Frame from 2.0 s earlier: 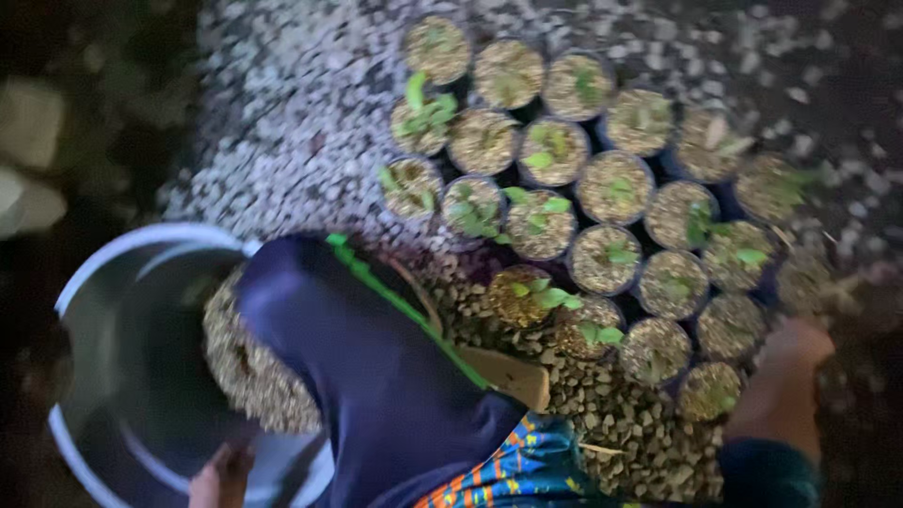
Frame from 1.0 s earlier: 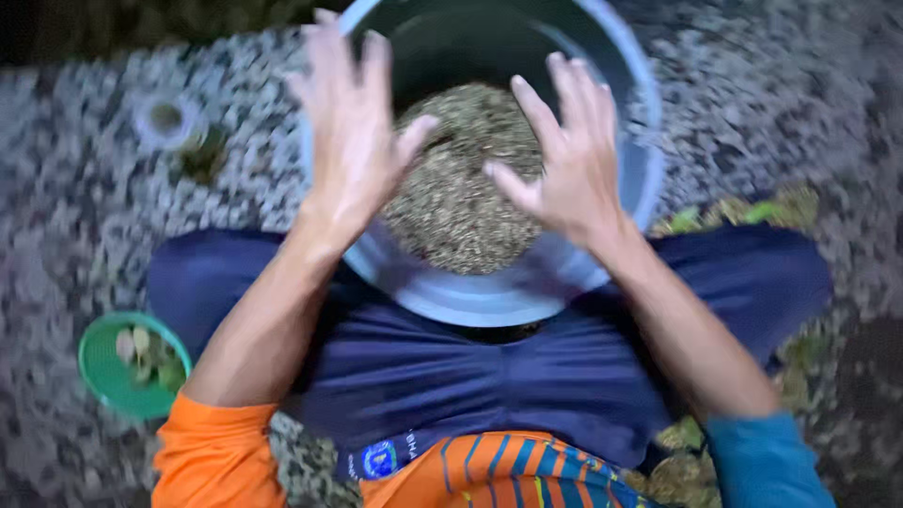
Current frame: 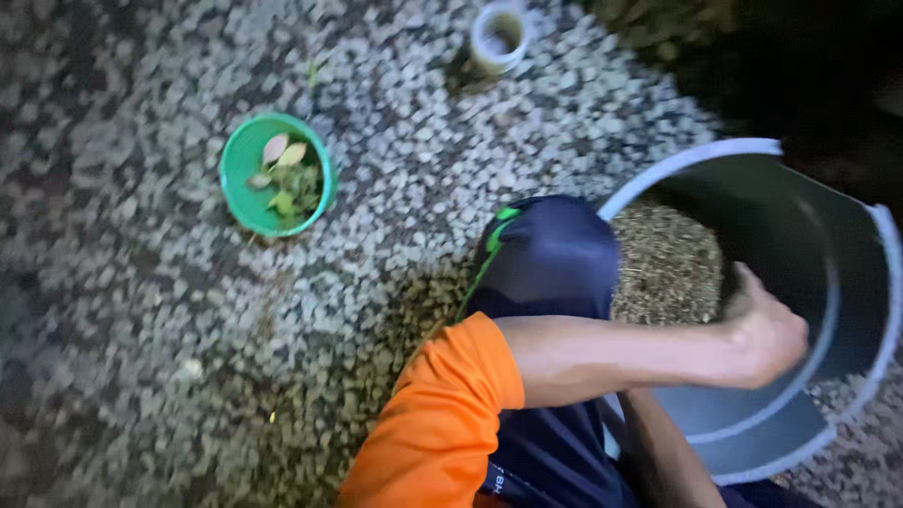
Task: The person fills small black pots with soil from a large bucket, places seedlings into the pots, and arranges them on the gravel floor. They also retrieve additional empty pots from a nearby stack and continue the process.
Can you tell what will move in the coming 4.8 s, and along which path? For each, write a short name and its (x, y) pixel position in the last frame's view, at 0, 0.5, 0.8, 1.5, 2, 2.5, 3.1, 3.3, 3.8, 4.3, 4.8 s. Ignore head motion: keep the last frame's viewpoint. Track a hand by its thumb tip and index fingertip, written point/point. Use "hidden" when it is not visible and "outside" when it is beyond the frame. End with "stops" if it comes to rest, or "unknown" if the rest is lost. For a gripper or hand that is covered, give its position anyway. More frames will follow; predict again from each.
left hand: (761, 351)/(763, 342) (674, 312)/(673, 302) (660, 337)/(668, 313) (666, 355)/(734, 290) outside outside outside outside unknown
right hand: (587, 334)/(600, 313) (685, 354)/(703, 332) (708, 369)/(714, 357) (648, 356)/(704, 317) outside unknown

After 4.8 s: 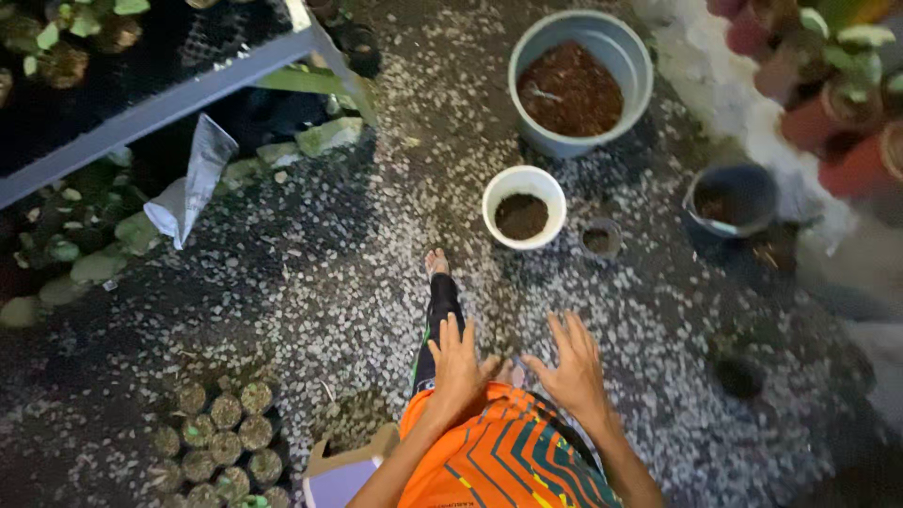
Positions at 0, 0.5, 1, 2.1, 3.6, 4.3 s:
black plastic pot: hidden hidden outside outside outside (401, 42)
left hand: (498, 357)/(470, 319) (414, 195)/(384, 161) (401, 160)/(372, 139) outside (387, 2)/(385, 7) (413, 43)/(413, 48)
right hand: (527, 357)/(554, 313) (442, 185)/(461, 136) (422, 100)/(434, 58) outside outside (353, 14)/(351, 12)

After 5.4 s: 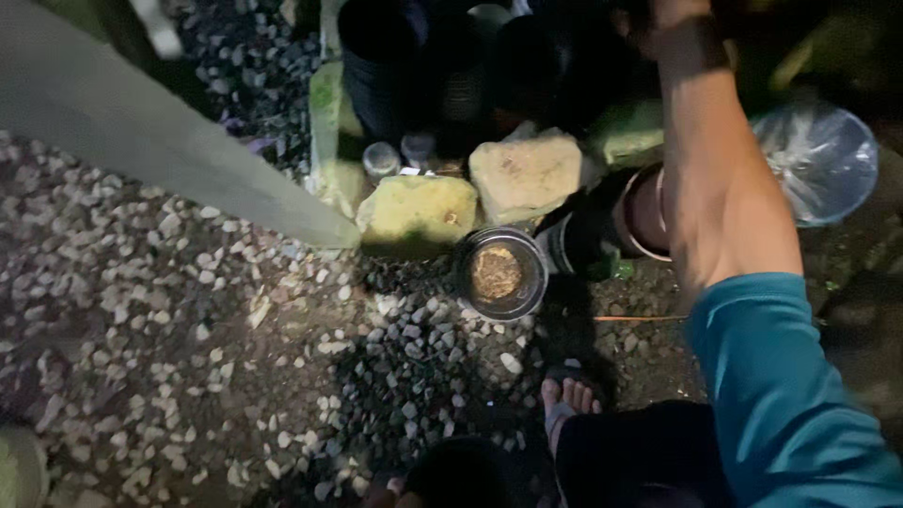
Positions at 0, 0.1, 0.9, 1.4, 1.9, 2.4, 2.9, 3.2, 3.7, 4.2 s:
black plastic pot: (459, 474) (490, 471) (322, 386) (313, 379) (284, 398) (271, 408) (281, 389) (281, 359) (270, 367) (268, 369)
dusty black plastic pot: hidden hidden (417, 169) (371, 342) (312, 375) (317, 387) (327, 375) (345, 328) (325, 338) (310, 329)
yellow sticker label: hidden hidden hidden hidden hidden (381, 379) (360, 354) (315, 316) (325, 332) (323, 335)
left hand: (414, 489)/(422, 455) (414, 484)/(423, 449) (299, 433)/(297, 403) (299, 421)/(268, 392) (267, 431)/(272, 425) (263, 427)/(270, 409) (277, 426)/(287, 419) (304, 388)/(323, 393) (275, 392)/(294, 393) (260, 389)/(284, 384)
right hand: (618, 11)/(635, 12) (630, 21)/(646, 21) (450, 130)/(452, 114) (372, 296)/(366, 289) (352, 342)/(333, 329) (369, 370)/(368, 361) (367, 351)/(356, 330) (365, 317)/(342, 295) (327, 331)/(328, 323) (338, 338)/(348, 328)

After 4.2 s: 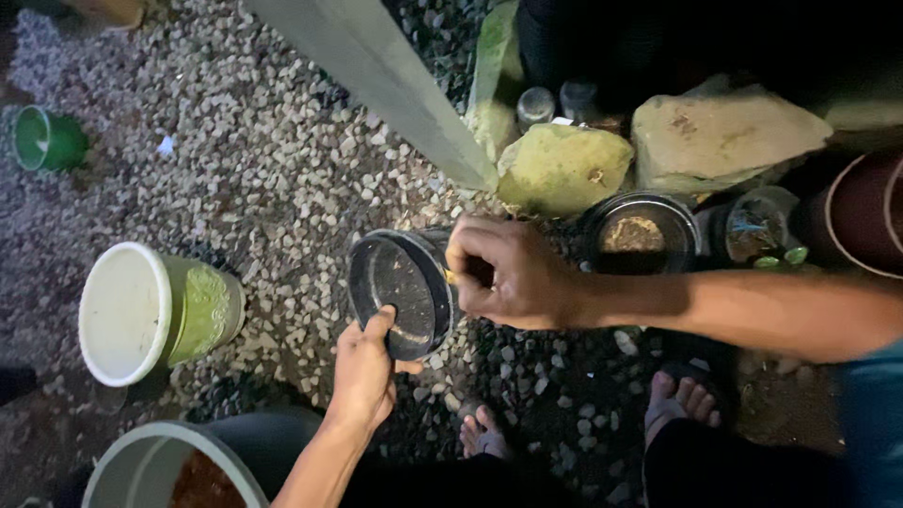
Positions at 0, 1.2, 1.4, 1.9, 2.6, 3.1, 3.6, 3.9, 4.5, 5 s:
black plastic pot: (399, 294) (336, 310) (337, 310) (353, 305) (407, 309) (405, 325) (427, 324) (403, 314) (421, 306) (429, 303)
dusty black plastic pot: (437, 271) (395, 282) (400, 283) (416, 283) (463, 294) (461, 306) (461, 302) (437, 295) (452, 288) hidden
yellow sticker label: (451, 277) (653, 189) hidden hidden hidden (702, 143) stops
black plastic pot with husk residue: (639, 237) (639, 237) (639, 237) (684, 208) (553, 217) (506, 240) (484, 282) (471, 276) (482, 271) (481, 262)
black pot with drainage holes and husks: hidden hidden hidden (655, 248) (655, 248) (655, 248) (655, 248) (653, 243) (653, 211) (669, 205)
left hand: (388, 309)/(406, 312) (352, 337)/(366, 345) (356, 333)/(369, 336) (367, 330)/(377, 338) (395, 332)/(412, 343) (394, 323)/(412, 325) (409, 327)/(420, 325) (388, 335)/(400, 327) (403, 321)/(417, 311) (407, 316)/(424, 305)
right hand: (462, 284)/(472, 277) (680, 189)/(671, 188) (703, 164)/(715, 152) (703, 167)/(706, 165) (597, 178)/(595, 172) (522, 217)/(523, 209) (524, 232)/(525, 239) (676, 206)/(672, 187) (701, 179)/(710, 184) (713, 167)/(720, 166)

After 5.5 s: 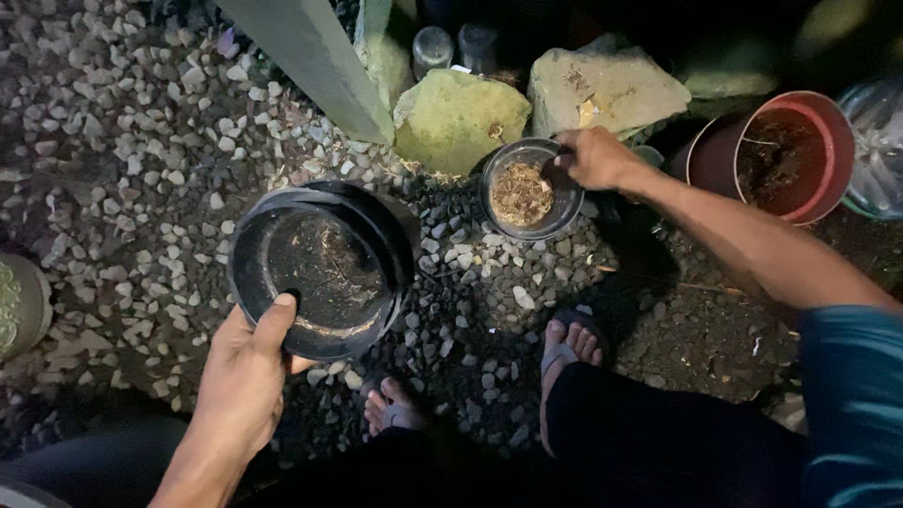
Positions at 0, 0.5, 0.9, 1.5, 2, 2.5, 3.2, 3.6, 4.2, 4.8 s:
black plastic pot: (312, 278) (319, 273) (326, 272) (325, 266) (321, 269) (321, 273) stops
black pot with drainage holes and husks: (531, 189) (550, 151) (540, 198) (624, 84) (625, 121) (608, 135) (602, 141) stops
black plastic pot with husk residue: (513, 201) (513, 177) (536, 222) (530, 205) stops
right hand: (561, 164)/(559, 155) (571, 142)/(564, 134) (549, 149)/(550, 134) (581, 109)/(576, 107) (567, 130)/(561, 128) (560, 143)/(554, 140) (560, 150)/(552, 147) stops

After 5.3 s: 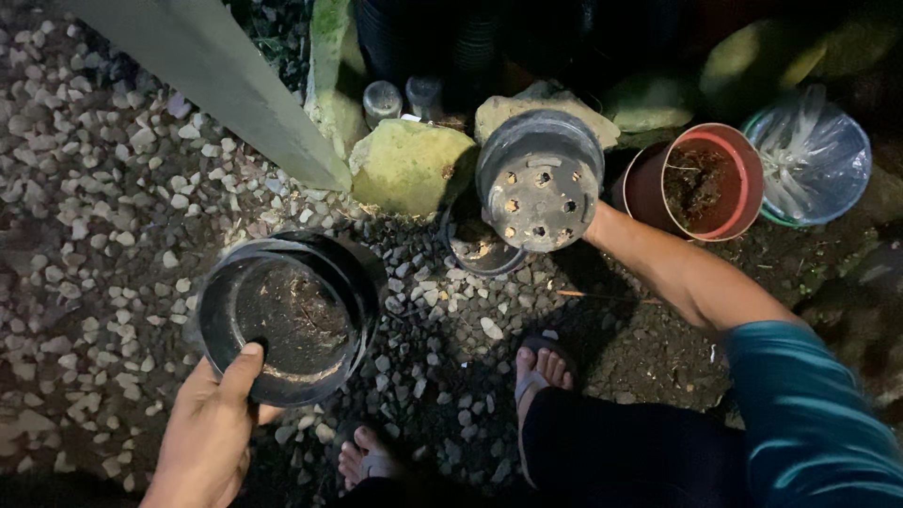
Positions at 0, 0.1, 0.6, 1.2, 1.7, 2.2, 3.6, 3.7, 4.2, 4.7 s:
black plastic pot: (279, 325) (279, 325) (281, 323) (277, 327) (267, 327) (269, 328) (277, 322) (277, 321) (281, 319) (303, 304)
black pot with drainage holes and husks: (540, 181) (540, 180) (540, 180) (532, 193) (526, 192) (527, 193) (532, 187) (532, 187) (506, 205) (489, 216)
left hand: (252, 350)/(267, 337) (252, 350)/(267, 336) (252, 348)/(269, 336) (249, 350)/(264, 337) (245, 351)/(251, 333) (246, 349)/(256, 330) (249, 342)/(265, 331) (250, 343)/(263, 331) (253, 343)/(274, 332) (262, 333)/(270, 319)
right hand: (511, 191)/(501, 184) (511, 191)/(501, 184) (513, 192)/(503, 185) (519, 197)/(507, 191) (522, 207)/(508, 200) (523, 207)/(509, 200) (526, 195)/(511, 186) (527, 195)/(511, 186) (531, 173)/(515, 165) (509, 175)/(511, 164)

